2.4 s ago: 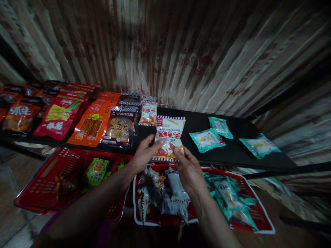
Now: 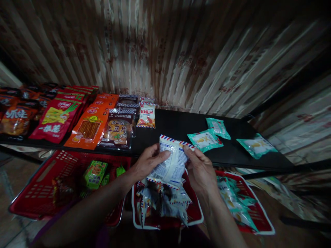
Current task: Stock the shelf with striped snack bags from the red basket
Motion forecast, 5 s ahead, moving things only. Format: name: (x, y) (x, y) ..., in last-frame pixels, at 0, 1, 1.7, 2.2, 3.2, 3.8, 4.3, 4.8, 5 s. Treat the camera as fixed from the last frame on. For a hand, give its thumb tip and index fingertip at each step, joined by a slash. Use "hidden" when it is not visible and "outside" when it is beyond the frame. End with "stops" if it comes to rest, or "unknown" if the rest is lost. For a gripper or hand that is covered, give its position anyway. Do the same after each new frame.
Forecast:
white and orange striped snack bag: (170, 163) (166, 155) (159, 143) (160, 146) (161, 136) (177, 151) (179, 155) (176, 145) (172, 139)
left hand: (170, 153)/(172, 150) (160, 141)/(163, 145) (149, 131)/(152, 137) (149, 130)/(150, 140) (162, 145)/(159, 136) (173, 165)/(169, 147) (175, 171)/(172, 159) (174, 163)/(170, 150) (170, 157)/(166, 139)
right hand: (184, 146)/(184, 147) (184, 146)/(179, 144) (157, 161)/(161, 161) (157, 162)/(160, 160) (168, 165)/(166, 156) (197, 146)/(196, 147) (199, 145)/(199, 148) (192, 148)/(200, 144) (184, 149)/(186, 144)

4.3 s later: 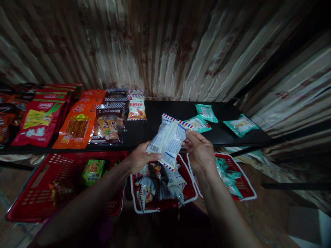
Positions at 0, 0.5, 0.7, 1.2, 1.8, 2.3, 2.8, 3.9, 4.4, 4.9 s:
white and orange striped snack bag: (169, 141) (165, 132) (161, 127) (165, 124) (160, 128) (154, 129) (142, 116) (138, 117) stops
left hand: (165, 157)/(163, 146) (163, 149)/(160, 138) (160, 145)/(155, 128) (163, 157)/(163, 132) (153, 135)/(155, 135) (149, 135)/(148, 133) (138, 133)/(135, 119) (138, 135)/(136, 123) stops
right hand: (186, 129)/(186, 133) (180, 133)/(187, 128) (172, 135)/(174, 130) (163, 139)/(165, 126) (165, 134)/(163, 130) (158, 129)/(157, 128) (146, 114)/(147, 113) (143, 117)/(144, 116) (141, 117)/(142, 117) (146, 114)/(148, 113)

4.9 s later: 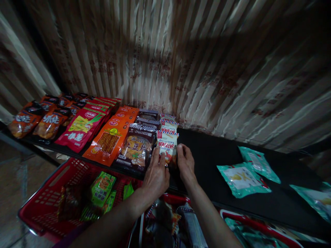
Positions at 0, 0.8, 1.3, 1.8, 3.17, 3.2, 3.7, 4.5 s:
right hand: (178, 147)/(179, 144) (173, 129)/(174, 132) (174, 128)/(175, 129) (179, 128)/(180, 130) (170, 154)/(178, 146) (170, 154)/(178, 146) (168, 155)/(177, 147) (173, 166)/(180, 154)

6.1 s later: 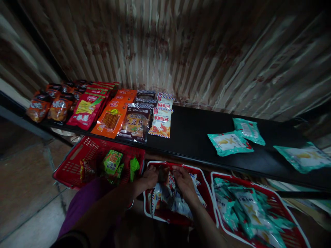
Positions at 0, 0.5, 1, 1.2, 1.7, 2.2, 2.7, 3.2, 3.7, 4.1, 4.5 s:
white and orange striped snack bag: (167, 180) (162, 174) (167, 175) (167, 178) (165, 179) (165, 180) (162, 180) (171, 185) (182, 164) (187, 165) (209, 148)
left hand: (157, 183)/(162, 176) (155, 185)/(158, 181) (167, 175)/(170, 169) (167, 177)/(169, 172) (169, 185)/(170, 179) (162, 176)/(162, 169) (159, 177)/(157, 173) (162, 187)/(163, 183) (172, 170)/(167, 170) (179, 168)/(174, 170) (198, 156)/(192, 152)
right hand: (175, 171)/(173, 169) (172, 177)/(172, 175) (183, 170)/(182, 169) (187, 171)/(185, 170) (187, 173)/(185, 170) (184, 179)/(182, 178) (182, 173)/(179, 171) (189, 185)/(189, 189) (204, 158)/(192, 165) (216, 160)/(195, 162) (226, 149)/(213, 143)

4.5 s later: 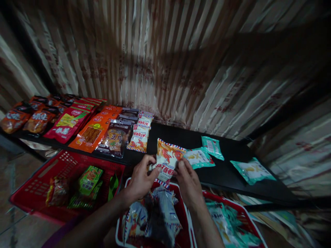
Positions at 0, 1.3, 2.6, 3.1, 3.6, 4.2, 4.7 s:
white and orange striped snack bag: (167, 161) (162, 152) (156, 144) (154, 149) (158, 150) (172, 178) (156, 150)
left hand: (159, 168)/(156, 164) (162, 156)/(158, 143) (155, 153)/(152, 144) (153, 147)/(154, 145) (146, 143)/(146, 139) (164, 177)/(168, 171) (153, 150)/(154, 146)
right hand: (180, 162)/(175, 157) (166, 159)/(165, 152) (164, 160)/(166, 157) (160, 163)/(163, 160) (168, 161)/(171, 161) (182, 163)/(178, 163) (178, 158)/(183, 152)

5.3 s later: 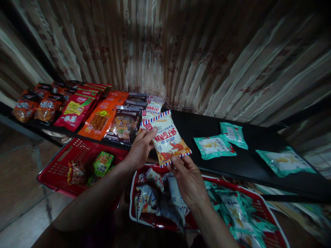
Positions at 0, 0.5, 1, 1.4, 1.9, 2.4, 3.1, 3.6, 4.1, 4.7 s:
white and orange striped snack bag: (166, 138) (163, 141) (162, 141) (165, 154) (174, 162) (185, 158) (184, 165) (185, 165) (168, 134) (170, 135)
left hand: (158, 128)/(161, 127) (151, 125)/(157, 125) (149, 124)/(156, 124) (160, 133)/(164, 140) (172, 145)/(173, 153) (182, 167)/(182, 158) (176, 173)/(178, 163) (176, 170)/(176, 166) (166, 138)/(167, 133) (167, 139)/(170, 137)
right hand: (172, 155)/(175, 153) (167, 160)/(170, 158) (165, 162)/(168, 162) (193, 147)/(186, 143) (193, 147)/(195, 149) (204, 144)/(205, 146) (197, 149)/(196, 149) (201, 146)/(199, 149) (189, 147)/(191, 142) (170, 154)/(173, 156)

